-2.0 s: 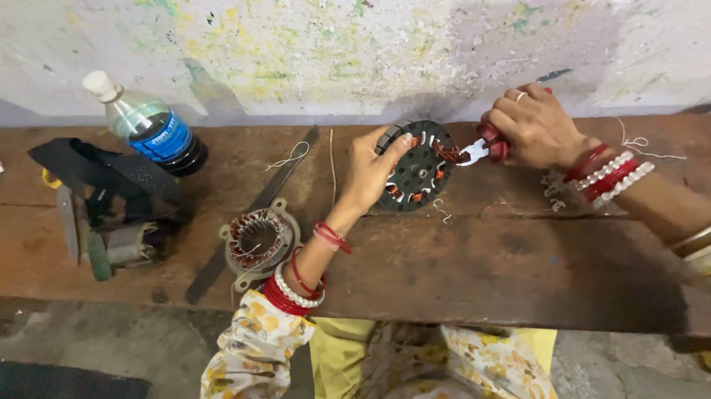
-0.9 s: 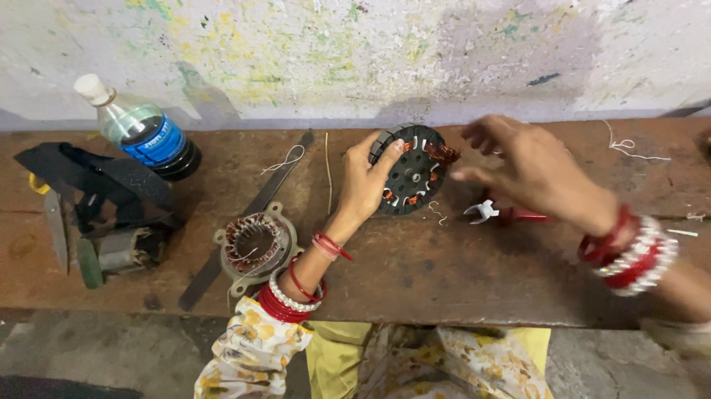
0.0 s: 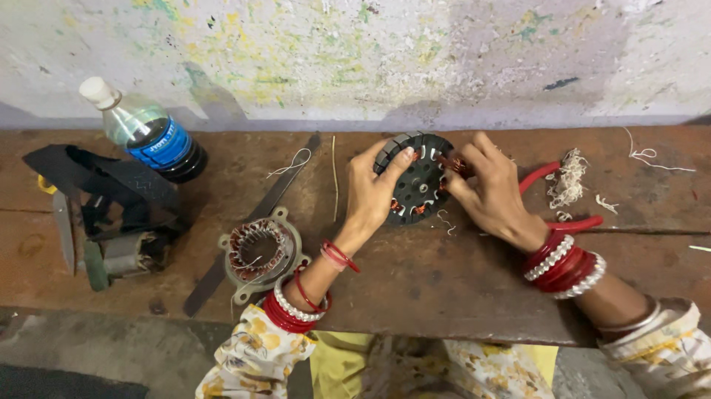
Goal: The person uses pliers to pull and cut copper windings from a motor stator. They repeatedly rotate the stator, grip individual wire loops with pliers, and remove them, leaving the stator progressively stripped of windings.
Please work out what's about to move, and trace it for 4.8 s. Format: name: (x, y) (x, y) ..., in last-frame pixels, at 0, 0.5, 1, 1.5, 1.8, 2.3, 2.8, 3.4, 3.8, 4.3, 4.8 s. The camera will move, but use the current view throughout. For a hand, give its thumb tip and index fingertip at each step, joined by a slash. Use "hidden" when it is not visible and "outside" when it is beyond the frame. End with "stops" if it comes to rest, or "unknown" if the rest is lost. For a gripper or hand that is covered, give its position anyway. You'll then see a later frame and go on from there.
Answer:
black round motor stator: (414, 177) (412, 179) (413, 179) (411, 181) (410, 180) (397, 182) (398, 183) (400, 183) (405, 184) (408, 183) (396, 186)
bundle of copper wire: (457, 165) (456, 166) (487, 163) (558, 130) hidden hidden hidden hidden hidden hidden hidden
left hand: (409, 152)/(407, 147) (406, 155)/(406, 148) (405, 154)/(404, 146) (403, 158)/(401, 149) (403, 160)/(400, 147) (390, 161)/(386, 148) (390, 161)/(387, 149) (385, 153)/(389, 149) (386, 153)/(393, 151) (401, 158)/(401, 151) (395, 168)/(389, 158)
right hand: (451, 174)/(458, 160) (440, 183)/(455, 162) (472, 156)/(473, 154) (551, 135)/(542, 127) (674, 202)/(651, 196) (598, 346)/(587, 339) (571, 334)/(567, 331) (640, 373)/(655, 367) unknown

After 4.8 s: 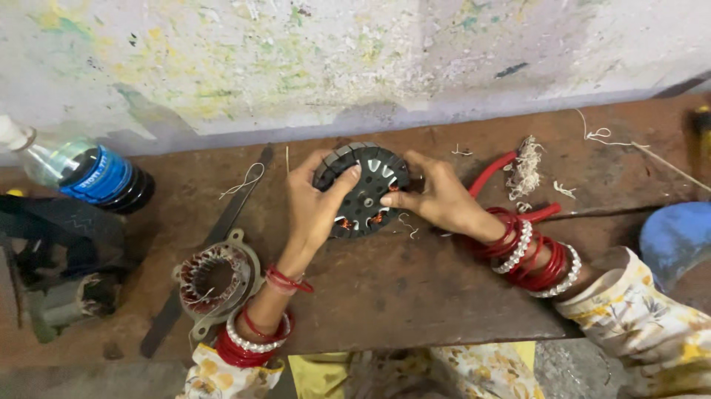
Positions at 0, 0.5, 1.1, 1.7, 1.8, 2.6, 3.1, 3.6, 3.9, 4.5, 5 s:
red-handled cutting pliers: (487, 203) (487, 203) (487, 203) (487, 203) (487, 203) (487, 203) (487, 206) (485, 204) (487, 201) (507, 110) (440, 161)
left hand: (358, 171)/(352, 160) (355, 169)/(350, 159) (332, 150)/(346, 156) (337, 170)/(350, 167) (340, 171)/(354, 169) (375, 179)/(361, 161) (374, 191)/(335, 139) (373, 186)/(339, 146) (373, 185)/(339, 144) (372, 185)/(340, 142) (374, 188)/(347, 140)
right hand: (384, 202)/(393, 168) (390, 209)/(392, 173) (389, 196)/(398, 152) (400, 180)/(398, 151) (402, 182)/(401, 152) (458, 167)/(454, 149) (539, 215)/(486, 161) (516, 205)/(498, 167) (522, 207)/(483, 161) (497, 115)/(486, 105) (466, 168)/(445, 133)

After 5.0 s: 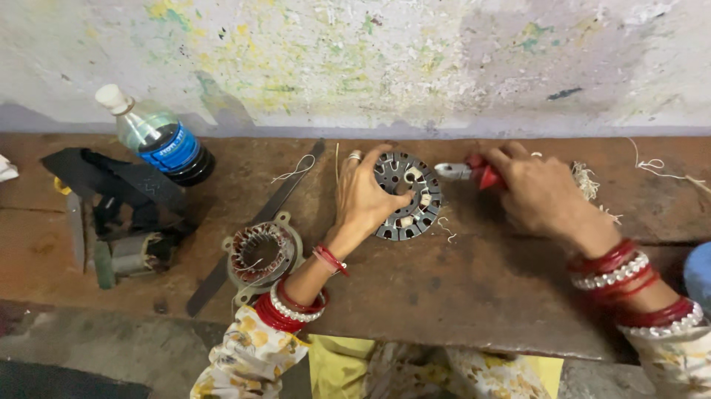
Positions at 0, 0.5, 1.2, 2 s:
red-handled cutting pliers: (484, 172) (475, 185) (476, 187) (488, 196)
left hand: (410, 195)/(389, 147) (408, 195)/(397, 142) (413, 195)/(405, 143) (412, 200)/(407, 147)
right hand: (505, 187)/(487, 151) (497, 202)/(482, 165) (502, 202)/(489, 171) (494, 198)/(489, 174)

